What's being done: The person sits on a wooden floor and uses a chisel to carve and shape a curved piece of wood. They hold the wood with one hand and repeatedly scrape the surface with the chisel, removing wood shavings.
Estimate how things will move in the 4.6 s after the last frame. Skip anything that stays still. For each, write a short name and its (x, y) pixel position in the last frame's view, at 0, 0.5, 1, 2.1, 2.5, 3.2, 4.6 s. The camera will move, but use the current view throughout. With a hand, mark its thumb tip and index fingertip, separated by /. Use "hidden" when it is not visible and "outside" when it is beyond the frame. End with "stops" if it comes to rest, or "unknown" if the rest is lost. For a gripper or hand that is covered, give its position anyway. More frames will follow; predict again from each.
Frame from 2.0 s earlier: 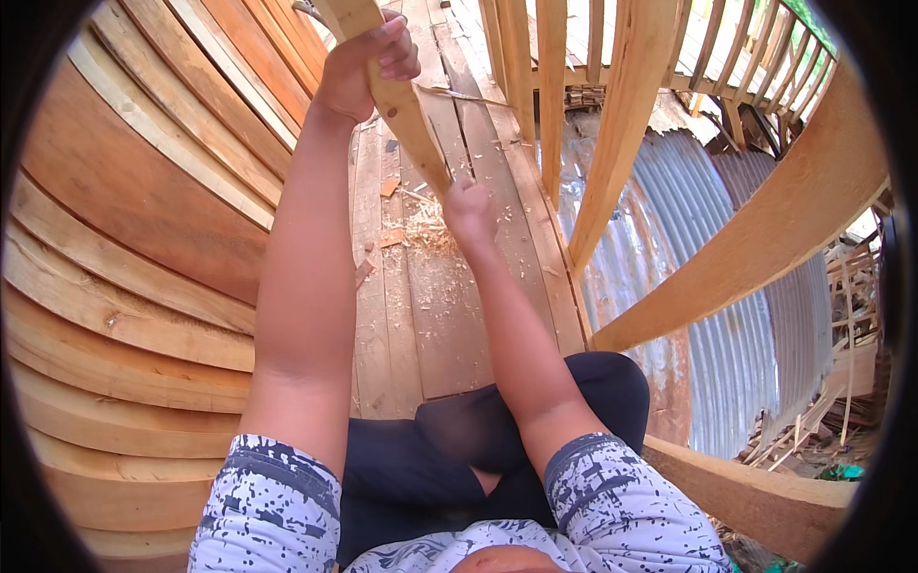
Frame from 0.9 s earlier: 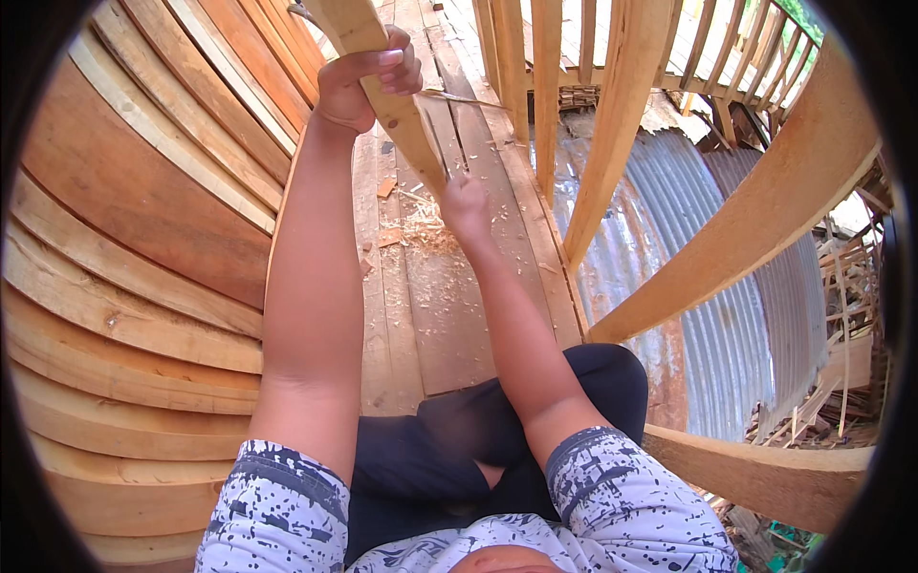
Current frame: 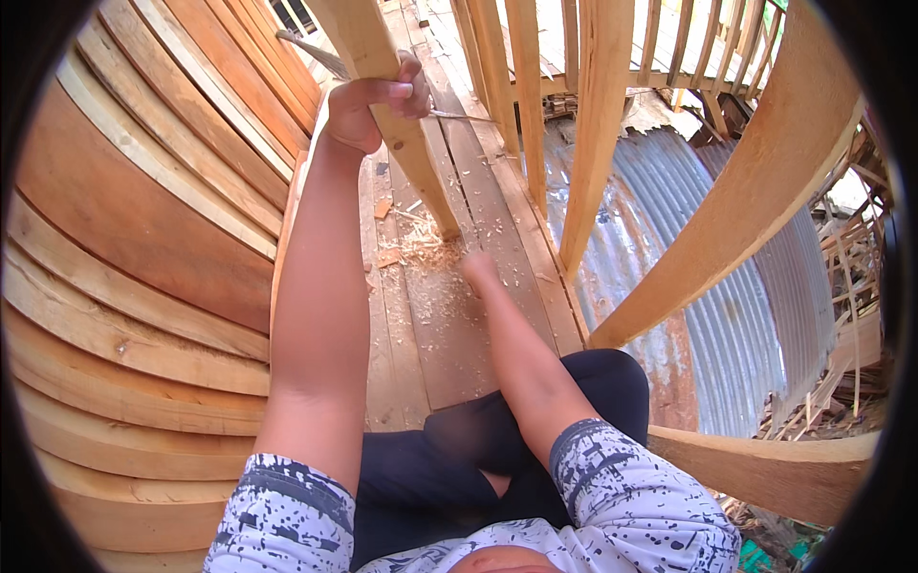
curved wooden plank: (396, 126) (375, 120) (367, 131) (341, 148) (341, 148) (362, 142) (371, 138)
metal carving blade: (462, 244) (422, 198) (409, 168) (400, 186) (395, 178) (423, 187) (437, 195)
left hand: (402, 84)/(387, 89) (377, 72)/(376, 62) (369, 85)/(362, 83) (338, 117)/(330, 112) (341, 117)/(333, 112) (365, 111)/(357, 104) (371, 104)/(365, 96)
right hand: (466, 251)/(467, 255) (435, 208)/(431, 229) (428, 181)/(420, 202) (424, 192)/(423, 214) (423, 189)/(422, 209) (446, 201)/(444, 217) (462, 201)/(455, 224)

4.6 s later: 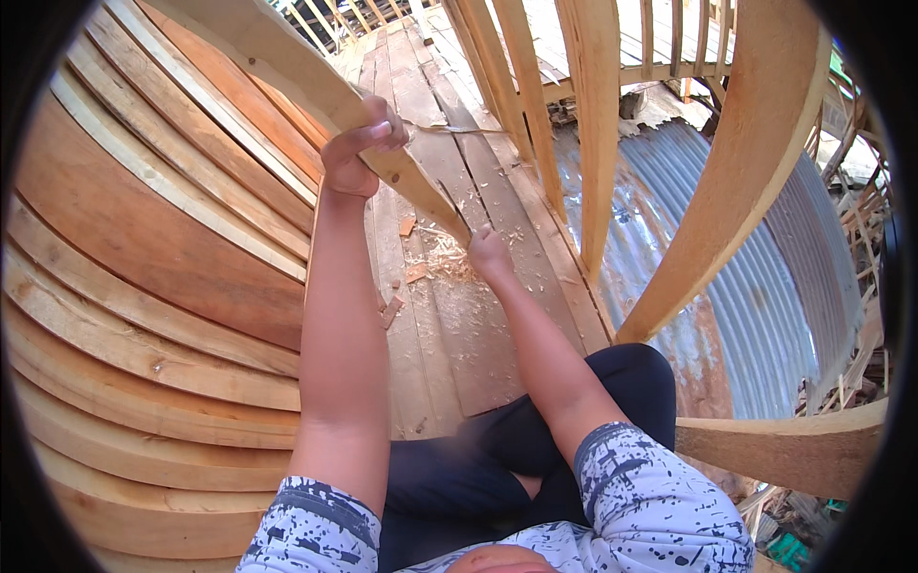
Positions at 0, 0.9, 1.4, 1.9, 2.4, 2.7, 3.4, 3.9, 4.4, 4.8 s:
curved wooden plank: (384, 160) (336, 188) (336, 177) (370, 150) (361, 149) (383, 144) (368, 148) (357, 158) (359, 157) (369, 147)
metal carving blade: (458, 211) (419, 213) (431, 214) (468, 250) (431, 207) (476, 245) (454, 220) (441, 208) (423, 193) (433, 188)
left hand: (381, 126)/(374, 119) (320, 163)/(315, 153) (324, 146)/(322, 137) (360, 109)/(361, 104) (344, 106)/(350, 101) (373, 101)/(378, 89) (350, 107)/(354, 100) (335, 118)/(337, 113) (343, 116)/(348, 106) (357, 104)/(360, 98)
right hand: (482, 215)/(478, 239) (430, 226)/(431, 246) (435, 225)/(440, 241) (470, 243)/(471, 261) (433, 211)/(432, 234) (470, 240)/(470, 255) (454, 227)/(456, 245) (445, 225)/(446, 245) (429, 214)/(431, 234) (441, 216)/(437, 242)

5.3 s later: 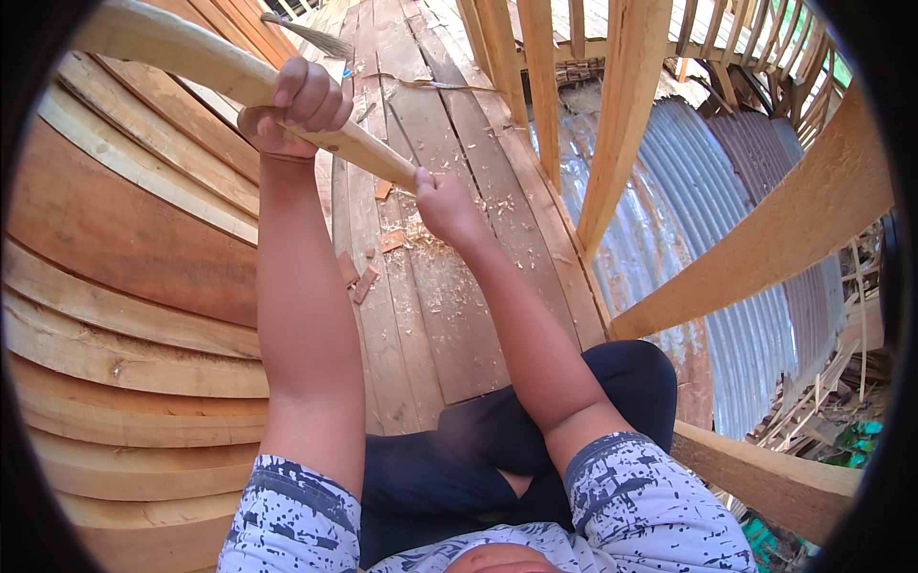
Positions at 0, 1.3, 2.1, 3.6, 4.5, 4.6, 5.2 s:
curved wooden plank: (330, 136) (325, 151) (336, 167) (357, 147) (338, 168) (338, 166) (331, 174)
metal carving blade: (417, 163) (428, 164) (428, 172) (429, 160) (412, 183) (411, 182) (410, 190)
left hand: (272, 131)/(273, 103) (259, 175)/(252, 143) (263, 193)/(251, 161) (273, 163)/(270, 127) (264, 185)/(254, 155) (264, 185)/(254, 156) (259, 193)/(250, 161)
right hand: (428, 180)/(429, 202) (438, 193)/(438, 221) (439, 198)/(439, 217) (431, 186)/(426, 201) (428, 196)/(427, 212) (428, 195)/(427, 212) (418, 197)/(423, 216)

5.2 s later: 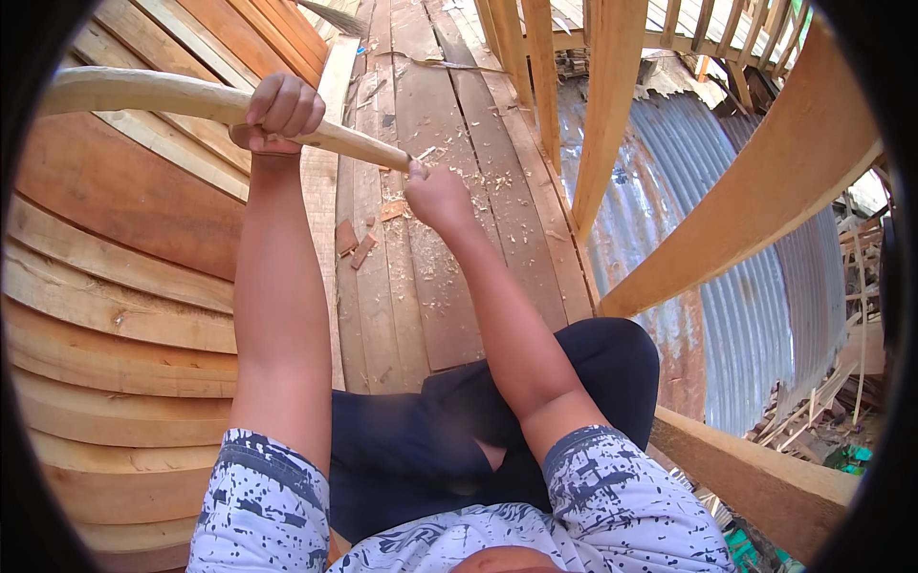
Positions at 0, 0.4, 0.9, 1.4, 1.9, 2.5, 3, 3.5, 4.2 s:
curved wooden plank: (326, 135) (321, 136) (333, 127) (326, 133) (325, 123) (333, 123) (323, 134) (257, 156) (250, 226)
metal carving blade: (409, 158) (395, 152) (431, 150) (421, 158) (420, 136) (441, 166) (467, 195) (454, 200) (434, 207)
left hand: (255, 152)/(248, 122) (252, 155)/(244, 125) (263, 136)/(251, 111) (259, 142)/(248, 117) (261, 131)/(247, 106) (265, 132)/(249, 108) (259, 153)/(245, 126) (210, 136)/(203, 113) (227, 202)/(228, 193)
right hand: (416, 164)/(421, 184) (411, 163)/(416, 181) (435, 166)/(434, 187) (438, 175)/(444, 190) (430, 156)/(429, 173) (446, 169)/(448, 183) (474, 206)/(482, 210) (488, 185)/(499, 194) (463, 221)/(474, 222)

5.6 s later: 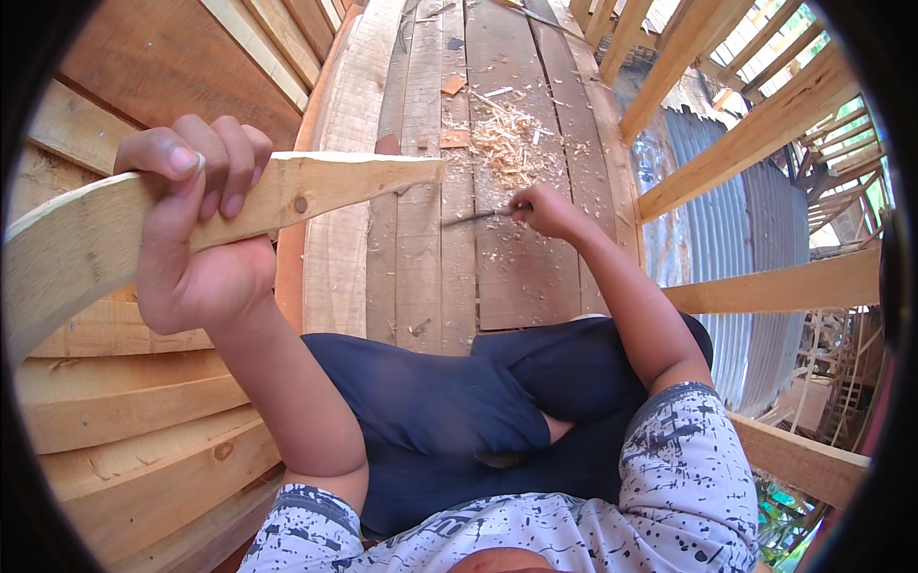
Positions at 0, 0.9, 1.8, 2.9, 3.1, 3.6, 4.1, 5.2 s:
curved wooden plank: (278, 192) (262, 195) (256, 198) (248, 195) (241, 199) (225, 182) (234, 185) (233, 179)
metal carving blade: (485, 215) (533, 170) (543, 201) (525, 238) (520, 224) (497, 227) (489, 168) (455, 205)
left hand: (189, 191)/(180, 171) (169, 189)/(158, 179) (161, 187)/(154, 182) (154, 187)/(146, 181) (150, 193)/(140, 186) (131, 207)/(113, 205) (145, 194)/(126, 185) (143, 189)/(125, 180)
right hand: (523, 217)/(516, 208) (557, 193)/(554, 179) (575, 205)/(572, 194) (557, 226)/(553, 214) (555, 218)/(551, 205) (531, 211)/(528, 200) (517, 197)/(509, 186) (498, 209)/(490, 200)

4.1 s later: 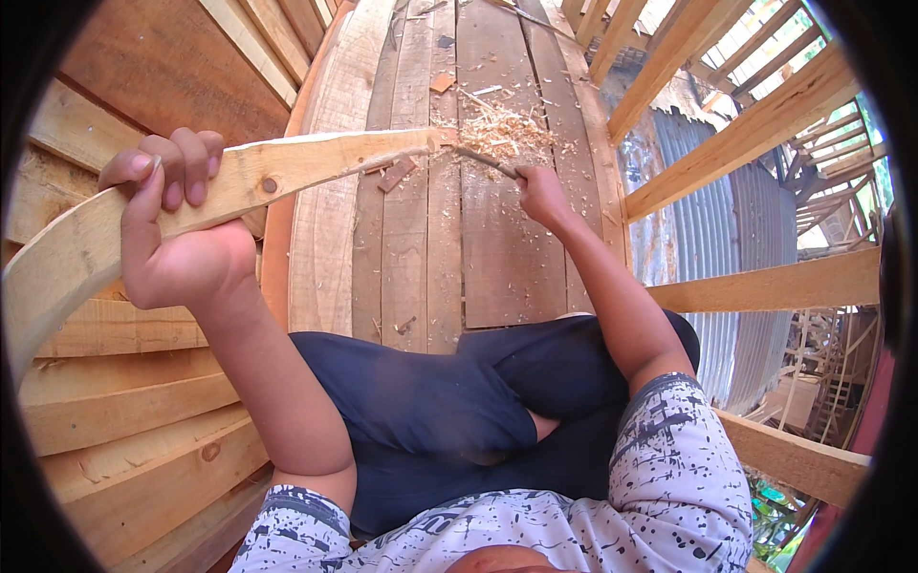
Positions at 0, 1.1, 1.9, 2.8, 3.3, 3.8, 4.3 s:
metal carving blade: (489, 162) (455, 198) (447, 254) (490, 178) (544, 165) (558, 204) (564, 217)
narrow brown wood offcut: (396, 175) (406, 172) hidden hidden hidden (404, 152) (404, 152)
left hand: (156, 187)/(138, 178) (154, 182)/(136, 173) (149, 181)/(133, 172) (151, 180)/(137, 168) (149, 180)/(136, 178) (160, 172)/(149, 161) (160, 169)/(152, 160)
right hand: (516, 191)/(509, 180) (498, 202)/(490, 194) (486, 228)/(483, 221) (525, 189)/(525, 182) (579, 187)/(576, 178) (597, 204)/(593, 195) (603, 203)/(602, 198)

